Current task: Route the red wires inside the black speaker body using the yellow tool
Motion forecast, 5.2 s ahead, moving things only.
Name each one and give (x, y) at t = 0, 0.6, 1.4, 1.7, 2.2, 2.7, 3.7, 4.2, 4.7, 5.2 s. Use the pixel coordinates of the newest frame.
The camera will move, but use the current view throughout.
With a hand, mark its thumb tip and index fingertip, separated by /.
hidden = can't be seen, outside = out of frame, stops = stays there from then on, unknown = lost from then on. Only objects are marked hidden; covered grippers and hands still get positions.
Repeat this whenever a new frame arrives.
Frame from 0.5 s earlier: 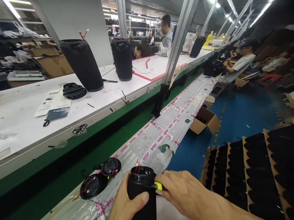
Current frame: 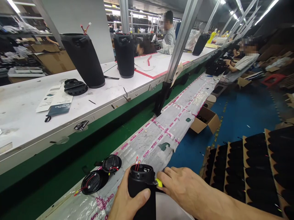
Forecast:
yellow and black handled tool: (159, 183) (158, 183) (156, 183) (156, 185) (160, 179) (153, 180) stops
left hand: (148, 187)/(140, 166) (149, 188)/(135, 168) (148, 188)/(139, 169) (146, 189)/(135, 171) (147, 186)/(137, 169) (139, 181)/(135, 168) (146, 184)/(135, 170) (137, 182)/(133, 166) (141, 183)/(139, 170) (143, 185)/(135, 168)
right hand: (162, 185)/(161, 184) (166, 187)/(164, 185) (156, 188)/(160, 184) (156, 190)/(161, 186) (156, 181)/(158, 179) (153, 186)/(158, 182) (155, 185)/(159, 182) (152, 188)/(157, 185) (152, 187)/(155, 181) (155, 185)/(158, 182)

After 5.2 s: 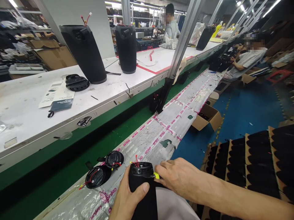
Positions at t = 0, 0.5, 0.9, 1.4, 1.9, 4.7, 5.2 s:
black cylindrical speaker body with red wires: (143, 191) (143, 191) (143, 186) (144, 186) (144, 189) (138, 184) (138, 189)
yellow and black handled tool: (157, 176) (155, 177) (156, 173) (158, 168) (156, 176) (154, 175) (153, 178)
left hand: (146, 180)/(138, 164) (147, 180)/(136, 165) (150, 179)/(136, 162) (138, 175)/(136, 160) (145, 178)/(140, 162) (139, 184)/(131, 161) (140, 183)/(131, 161)
right hand: (158, 180)/(161, 177) (158, 178)/(161, 178) (157, 177)/(161, 172) (158, 174)/(155, 165) (157, 179)/(158, 177) (153, 180)/(156, 177) (152, 182)/(156, 179)

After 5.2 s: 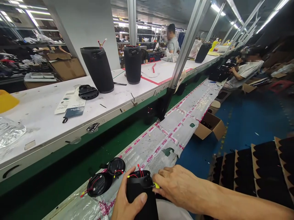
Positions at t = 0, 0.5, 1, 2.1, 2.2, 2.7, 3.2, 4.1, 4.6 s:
black cylindrical speaker body with red wires: (142, 197) (142, 198) (143, 199) (145, 197) (145, 197) (143, 198) (139, 202) (141, 207) (142, 204)
yellow and black handled tool: (157, 186) (158, 188) (159, 187) (158, 183) (159, 183) (157, 186) (148, 191) (150, 195) (152, 194)
left hand: (144, 190)/(135, 168) (144, 191)/(135, 168) (145, 190)/(136, 168) (147, 188)/(138, 165) (147, 188)/(140, 165) (137, 181)/(137, 166) (137, 186)/(129, 170) (142, 188)/(128, 175) (136, 182)/(129, 171)
right hand: (156, 190)/(159, 187) (157, 190)/(159, 187) (158, 190)/(160, 187) (155, 187)/(158, 180) (156, 187)/(159, 181) (154, 191)/(157, 188) (150, 196)/(152, 195) (163, 201)/(152, 195) (151, 197)/(151, 195)

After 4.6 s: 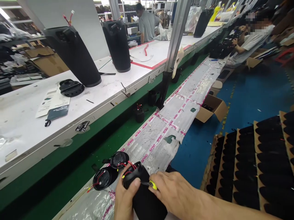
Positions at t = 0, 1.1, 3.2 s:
black cylindrical speaker body with red wires: (144, 195) (144, 194) (141, 176)
yellow and black handled tool: (153, 185) (153, 177) (160, 173)
left hand: (135, 176)/(129, 165) (141, 180)/(133, 160) (126, 163)/(126, 153)
right hand: (152, 188)/(152, 186) (165, 172)/(158, 173) (152, 198)/(152, 167)

